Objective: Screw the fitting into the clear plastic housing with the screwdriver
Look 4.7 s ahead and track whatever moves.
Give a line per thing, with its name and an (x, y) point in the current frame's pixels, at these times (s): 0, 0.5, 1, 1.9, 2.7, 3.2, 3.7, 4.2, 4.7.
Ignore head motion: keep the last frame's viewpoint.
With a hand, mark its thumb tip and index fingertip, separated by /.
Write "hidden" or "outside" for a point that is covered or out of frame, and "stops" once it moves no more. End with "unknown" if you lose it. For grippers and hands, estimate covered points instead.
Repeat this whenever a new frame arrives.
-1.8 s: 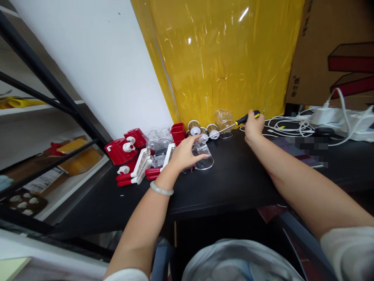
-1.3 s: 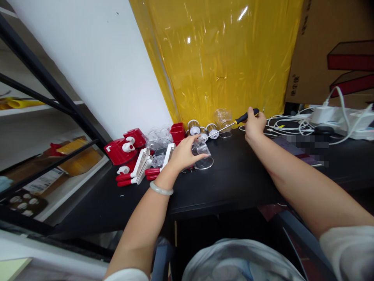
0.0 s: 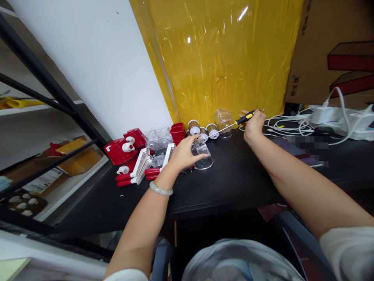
right hand: (258, 109)/(255, 111) (249, 106)/(253, 110) (249, 104)/(250, 109) unknown

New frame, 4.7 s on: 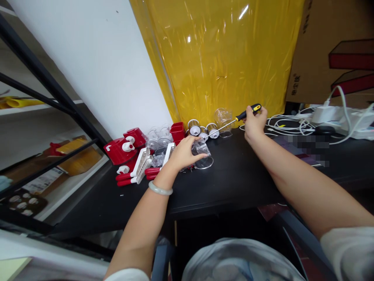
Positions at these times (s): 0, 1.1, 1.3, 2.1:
left hand: (207, 155)/(201, 140) (210, 149)/(206, 148) (204, 143)/(199, 147) (171, 175)/(172, 177)

